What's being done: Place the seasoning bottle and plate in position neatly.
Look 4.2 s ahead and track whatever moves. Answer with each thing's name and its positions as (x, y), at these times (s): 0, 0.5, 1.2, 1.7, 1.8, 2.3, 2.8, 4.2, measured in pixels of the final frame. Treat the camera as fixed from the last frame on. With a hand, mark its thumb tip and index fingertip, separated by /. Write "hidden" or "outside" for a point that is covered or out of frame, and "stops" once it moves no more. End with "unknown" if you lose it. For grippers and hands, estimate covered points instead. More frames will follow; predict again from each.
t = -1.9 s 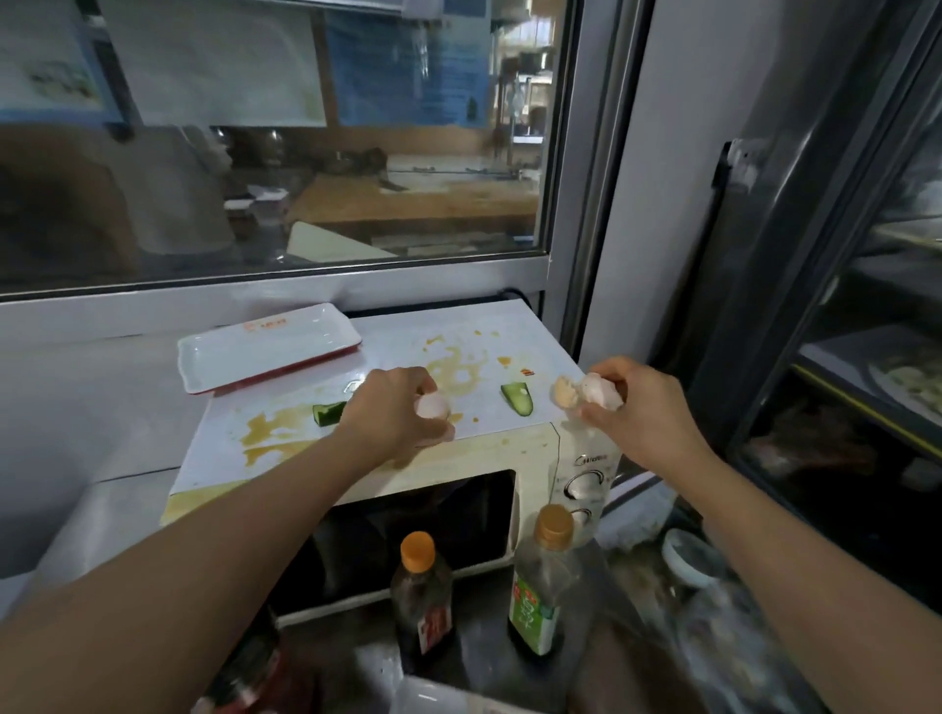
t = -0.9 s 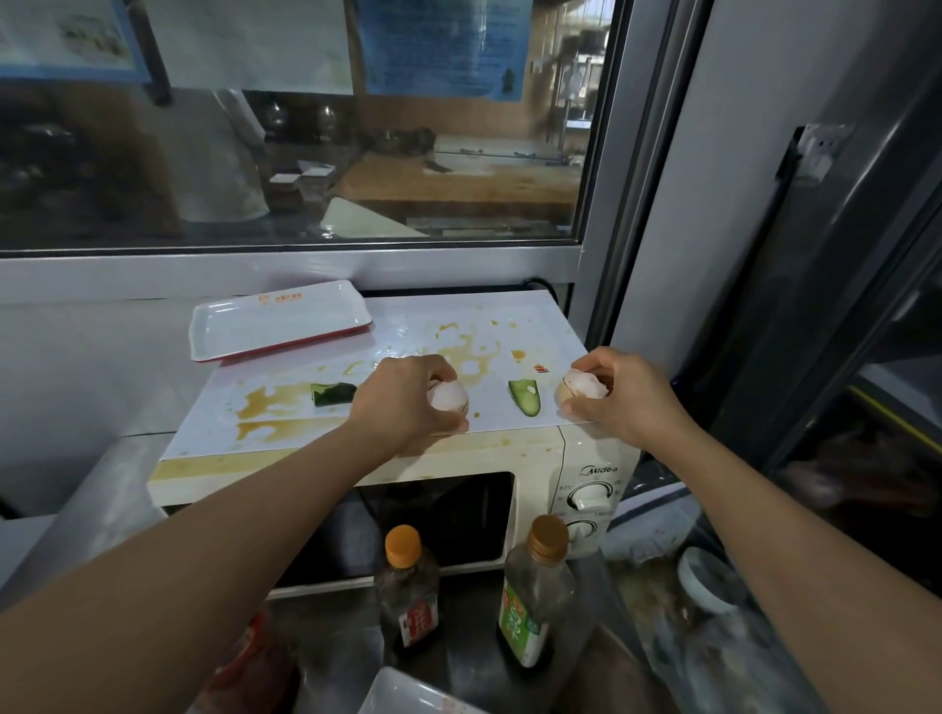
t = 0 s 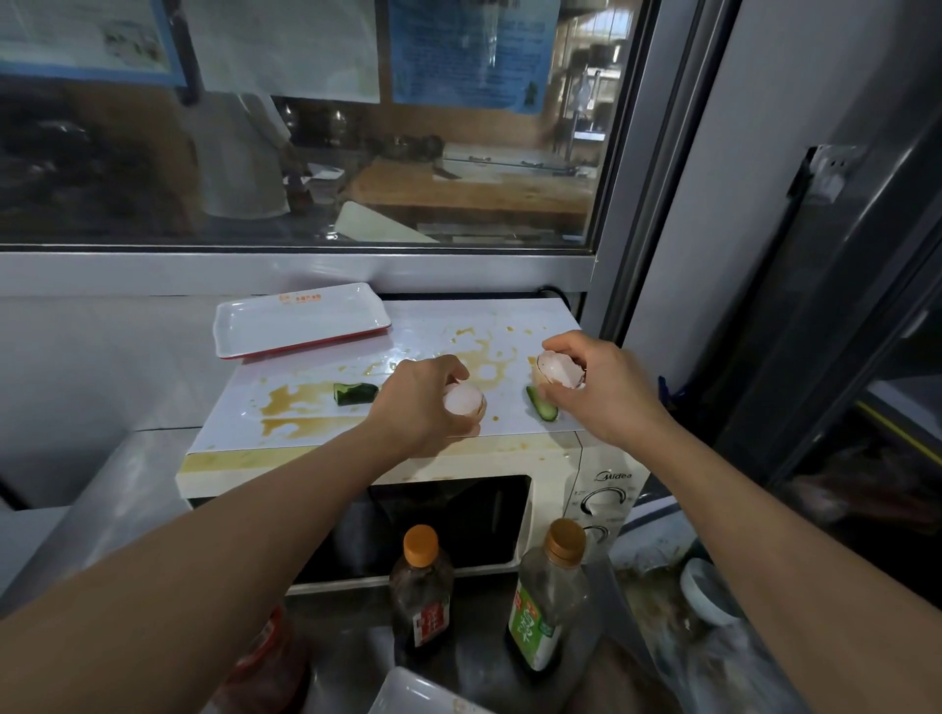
pale cracked eggshells: (558, 371) (536, 375) (462, 388) (458, 397) (458, 398) (463, 398) (461, 386) (635, 394)
dark green cucumber piece: (355, 393) (355, 393) (355, 393) (355, 393) (355, 393) (355, 393) (353, 389) (543, 379)
left hand: (482, 422)/(464, 374) (471, 431)/(453, 362) (393, 427)/(380, 354) (391, 428)/(377, 358) (391, 429)/(377, 359) (385, 422)/(372, 358) (373, 400)/(362, 363) (526, 395)/(543, 375)
right hand: (535, 387)/(542, 343) (512, 391)/(518, 346) (445, 396)/(436, 358) (445, 403)/(438, 367) (440, 416)/(439, 368) (457, 413)/(448, 373) (456, 397)/(444, 359) (620, 402)/(620, 359)

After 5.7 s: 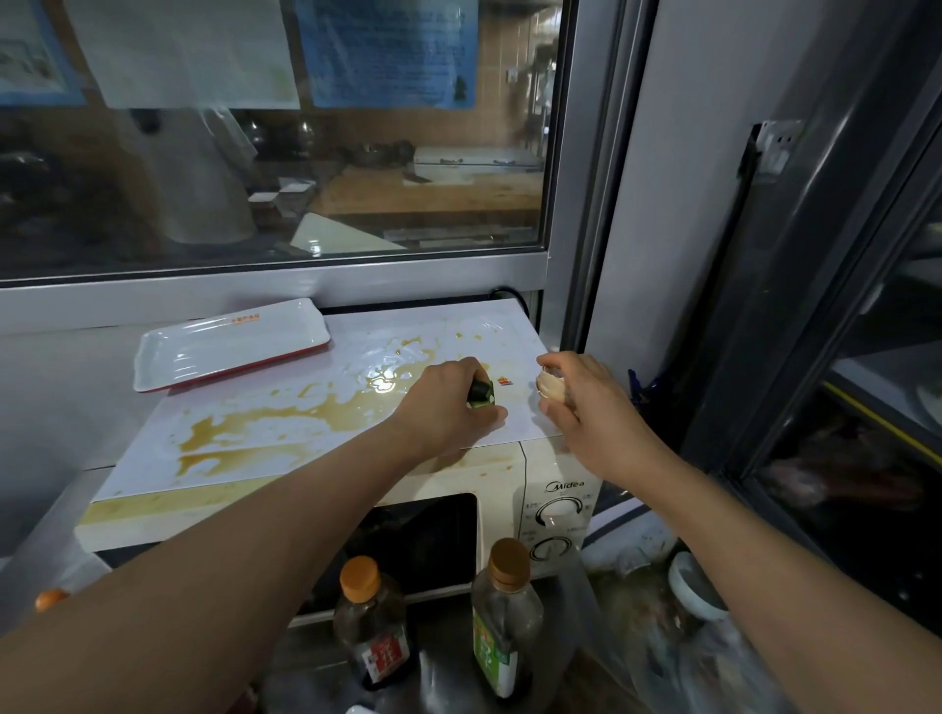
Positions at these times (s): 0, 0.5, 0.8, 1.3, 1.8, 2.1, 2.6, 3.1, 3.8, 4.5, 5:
pale cracked eggshells: (552, 384) (554, 395) (565, 437) outside hidden hidden hidden hidden hidden hidden hidden
dark green cucumber piece: (480, 392) (476, 398) (476, 427) (452, 642) hidden hidden hidden hidden hidden hidden hidden
left hand: (504, 405)/(484, 390) (504, 414)/(484, 392) (512, 448)/(496, 422) (503, 702)/(502, 618) unknown
right hand: (543, 393)/(536, 351) (542, 405)/(537, 355) (545, 447)/(549, 389) outside/(630, 655) unknown

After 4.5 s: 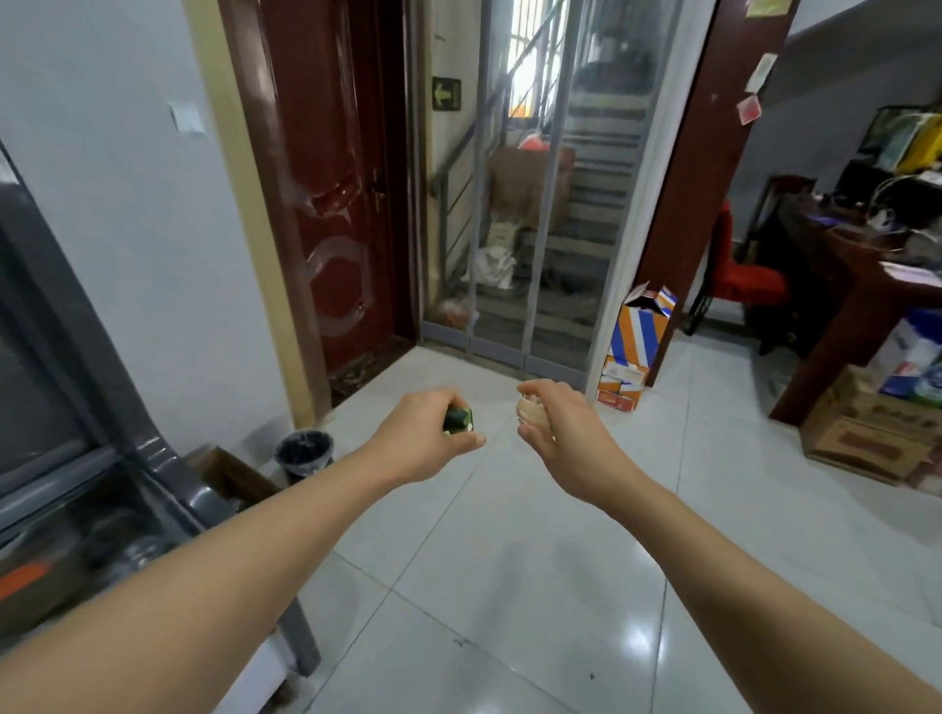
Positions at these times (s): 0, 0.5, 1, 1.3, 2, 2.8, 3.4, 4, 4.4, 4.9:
pale cracked eggshells: (531, 414) (509, 294) (486, 246) (472, 234) (398, 214) (350, 218) (298, 258) (287, 314) (298, 371) (305, 428)
dark green cucumber piece: (458, 420) (460, 297) (454, 256) (442, 249) (374, 230) (339, 242) (294, 288) (293, 344) (307, 399) (309, 451)
left hand: (486, 430)/(468, 420) (477, 303)/(465, 299) (469, 259)/(458, 255) (456, 249)/(445, 247) (385, 229)/(375, 229) (344, 239)/(337, 242) (298, 283)/(290, 287) (292, 339)/(290, 345) (306, 394)/(302, 402) (311, 446)/(305, 453)
right hand: (518, 417)/(516, 380) (499, 297)/(498, 276) (481, 250)/(475, 234) (467, 241)/(458, 228) (393, 224)/(382, 215) (341, 237)/(327, 233) (295, 282)/(280, 281) (289, 336)/(278, 341) (300, 390)/(290, 395) (307, 444)/(294, 450)

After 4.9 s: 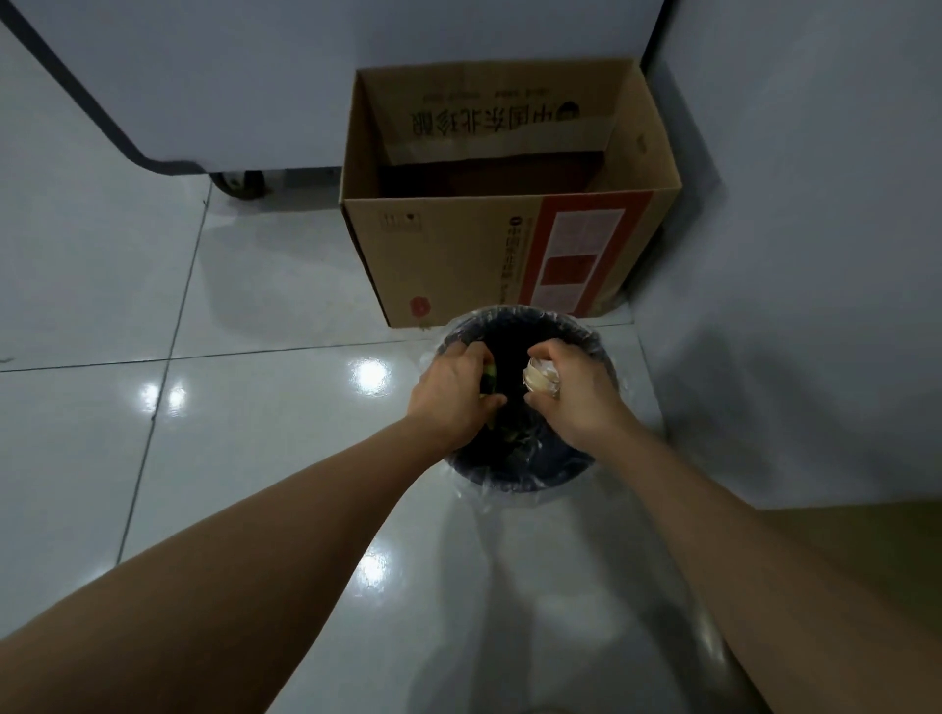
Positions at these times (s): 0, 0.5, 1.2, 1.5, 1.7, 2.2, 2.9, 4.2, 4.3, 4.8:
pale cracked eggshells: (540, 377) (524, 410) hidden hidden hidden hidden hidden hidden hidden hidden
left hand: (505, 395)/(490, 364) (493, 412)/(490, 358) outside unknown
right hand: (523, 394)/(529, 347) (522, 417)/(530, 361) (605, 60)/outside unknown

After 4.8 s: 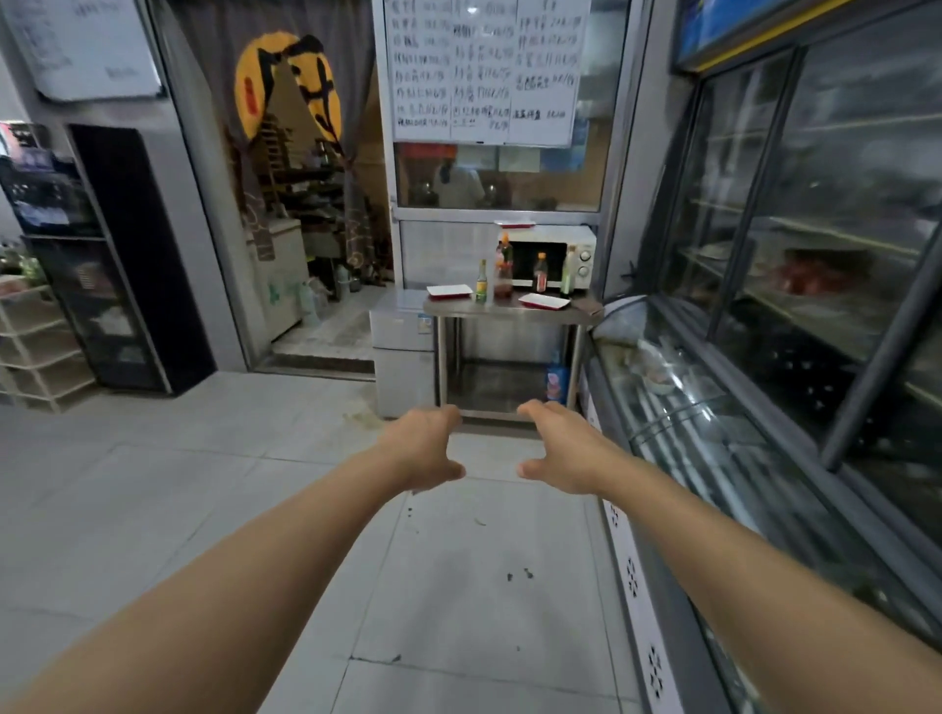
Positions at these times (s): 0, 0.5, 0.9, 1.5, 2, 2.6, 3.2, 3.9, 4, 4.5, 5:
left hand: (465, 464)/(458, 417) (497, 355)/(491, 330) (487, 316)/(483, 296) (463, 269)/(464, 259) (471, 260)/(472, 248) (472, 256)/(470, 249) (472, 259)/(474, 252) (480, 272)/(480, 266) stops
right hand: (512, 466)/(516, 403) (527, 348)/(525, 314) (514, 310)/(513, 286) (484, 271)/(492, 254) (490, 253)/(496, 240) (488, 252)/(494, 242) (492, 254)/(506, 246) stops

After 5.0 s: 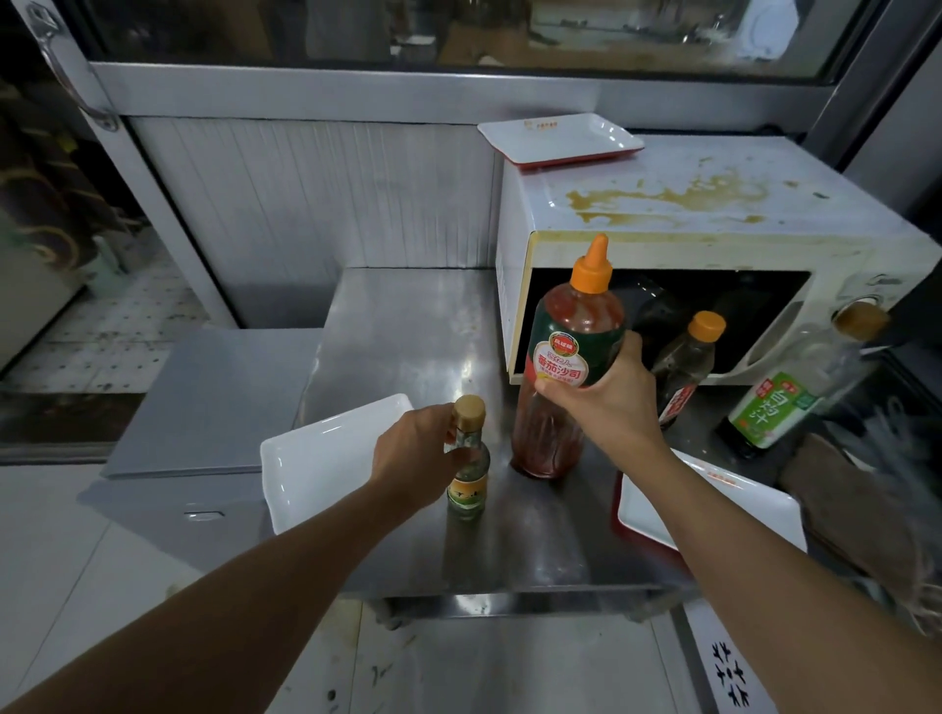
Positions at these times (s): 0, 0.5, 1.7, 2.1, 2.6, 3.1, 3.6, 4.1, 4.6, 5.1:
large ketchup bottle with orange nozzle: (567, 369) (517, 309) (425, 215) (450, 215) (457, 218) (465, 228) (480, 224) (485, 220) (480, 216) (479, 213)
small green seasoning bottle with gold cap: (468, 462) (404, 394) (338, 226) (376, 229) (384, 233) (392, 234) (399, 239) (417, 234) (437, 239) (439, 243)
left hand: (472, 440)/(463, 422) (409, 370)/(377, 370) (337, 198)/(326, 188) (374, 204)/(365, 199) (387, 211)/(373, 207) (395, 211)/(382, 208) (401, 219)/(390, 216) (420, 218)/(406, 212) (440, 222)/(432, 219) (435, 260)/(425, 240)
right hand: (537, 381)/(594, 334) (481, 321)/(543, 261) (395, 208)/(448, 179) (420, 213)/(465, 187) (437, 219)/(467, 193) (445, 265)/(493, 247) (450, 269)/(487, 264) (464, 270)/(489, 265) (451, 284)/(478, 262) (447, 286)/(479, 262)

